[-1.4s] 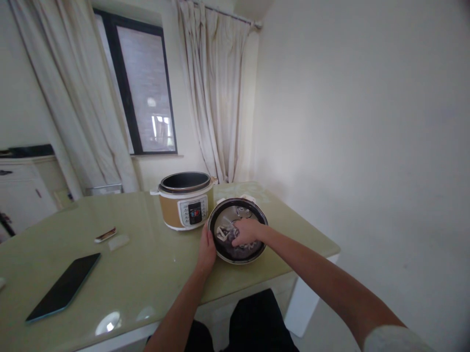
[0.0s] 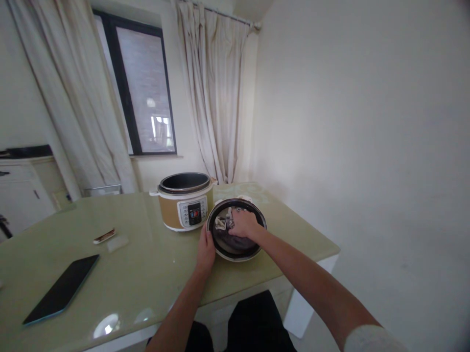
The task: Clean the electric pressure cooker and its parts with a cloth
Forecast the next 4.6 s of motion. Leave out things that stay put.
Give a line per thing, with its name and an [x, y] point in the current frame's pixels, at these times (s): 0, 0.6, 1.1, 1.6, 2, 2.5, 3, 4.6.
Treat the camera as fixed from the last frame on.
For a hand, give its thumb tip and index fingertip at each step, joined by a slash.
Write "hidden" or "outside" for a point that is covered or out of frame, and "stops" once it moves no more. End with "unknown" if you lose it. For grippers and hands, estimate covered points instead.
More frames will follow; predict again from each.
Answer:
gray patterned cloth: [226, 225] [221, 234] [229, 225] [218, 234] [224, 215] [220, 232] [216, 220] [248, 239]
left hand: [208, 229]/[209, 220] [207, 230]/[206, 219] [207, 230]/[205, 219] [206, 229]/[206, 219] [207, 230]/[205, 221] [204, 228]/[206, 219] [205, 230]/[205, 221] [246, 257]/[246, 236]
right hand: [229, 232]/[233, 215] [223, 246]/[223, 225] [233, 231]/[234, 215] [221, 240]/[220, 226] [229, 218]/[230, 208] [220, 242]/[220, 232] [211, 221]/[216, 209] [255, 220]/[246, 223]

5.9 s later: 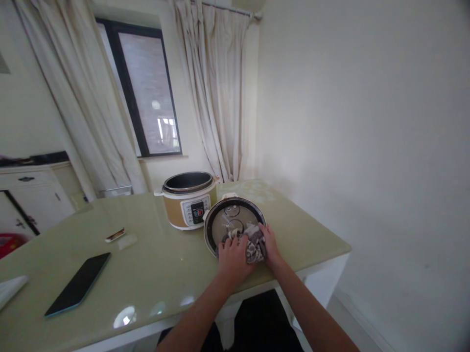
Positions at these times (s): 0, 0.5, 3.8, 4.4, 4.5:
gray patterned cloth: [253, 245] [254, 245] [240, 208] [256, 231] [252, 235]
left hand: [254, 259]/[246, 239] [245, 259]/[247, 240] [241, 208]/[239, 203] [253, 238]/[256, 228] [248, 241]/[252, 232]

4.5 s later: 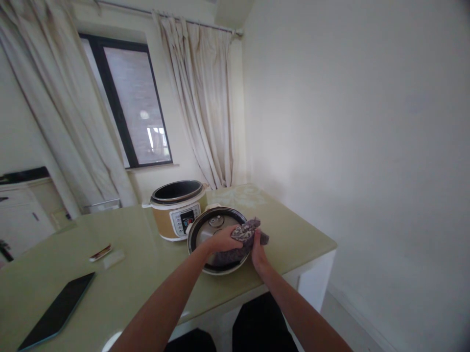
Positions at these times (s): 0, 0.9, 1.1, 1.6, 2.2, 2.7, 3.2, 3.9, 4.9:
round pressure cooker lid: [219, 241] [220, 243] [219, 244] [216, 245] [216, 246] [226, 239] [228, 238] [232, 231] [230, 231]
gray patterned cloth: [244, 240] [205, 261] [210, 238] [244, 227] [213, 257] [239, 249] [222, 233] [246, 242] [230, 213]
left hand: [240, 247]/[244, 237] [199, 247]/[209, 246] [197, 233]/[208, 223] [236, 230]/[239, 217] [201, 255]/[215, 247] [230, 257]/[241, 242] [206, 241]/[218, 225] [240, 250]/[240, 236] [227, 218]/[225, 211]
right hand: [256, 229]/[247, 229] [241, 235]/[239, 234] [242, 236]/[239, 233] [241, 238]/[239, 236] [240, 236]/[238, 233] [248, 232]/[245, 231] [250, 232]/[248, 229] [254, 235]/[253, 231] [252, 230]/[249, 226]

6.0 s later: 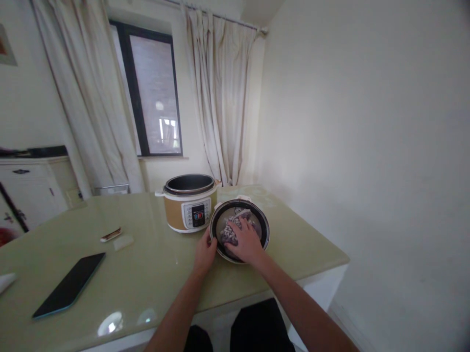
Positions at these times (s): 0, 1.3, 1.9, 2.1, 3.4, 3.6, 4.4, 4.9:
gray patterned cloth: [234, 229] [222, 228] [226, 223] [223, 235] [236, 233] [226, 230] [234, 223] [221, 234]
right hand: [227, 245]/[228, 223] [212, 243]/[213, 227] [219, 231]/[218, 216] [219, 246]/[215, 230] [229, 232]/[230, 218] [217, 234]/[219, 218] [230, 224]/[233, 210] [217, 241]/[213, 223]

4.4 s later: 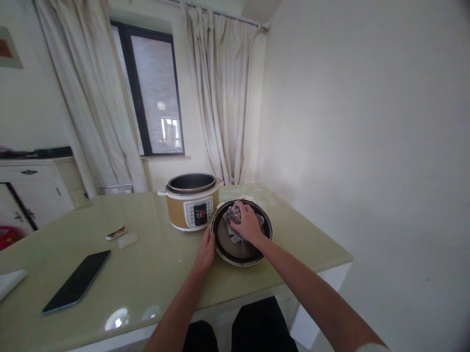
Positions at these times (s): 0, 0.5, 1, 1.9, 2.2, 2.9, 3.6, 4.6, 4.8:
gray patterned cloth: [236, 220] [223, 231] [234, 254] [227, 234] [230, 244] [255, 254] [233, 253] [226, 222] [224, 235]
right hand: [232, 221]/[235, 207] [219, 238]/[215, 221] [238, 264]/[222, 254] [223, 238]/[216, 225] [226, 248]/[216, 234] [259, 269]/[241, 262] [237, 265]/[224, 251] [221, 229]/[217, 215] [222, 242]/[213, 228]

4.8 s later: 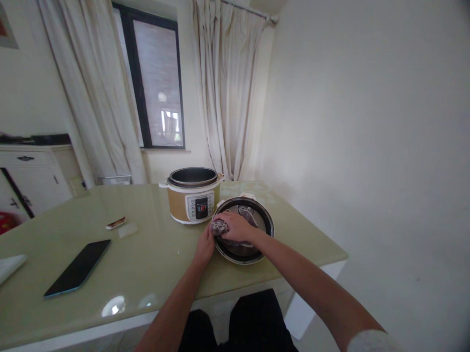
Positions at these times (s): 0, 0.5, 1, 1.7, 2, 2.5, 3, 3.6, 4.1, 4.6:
gray patterned cloth: [224, 229] [229, 241] [238, 250] [239, 221] [231, 240] [239, 227] [243, 232] [248, 239] [229, 240] [235, 222]
right hand: [222, 236]/[214, 222] [229, 251]/[215, 238] [239, 261]/[225, 251] [234, 222]/[230, 209] [230, 247]/[227, 235] [232, 223]/[233, 214] unknown

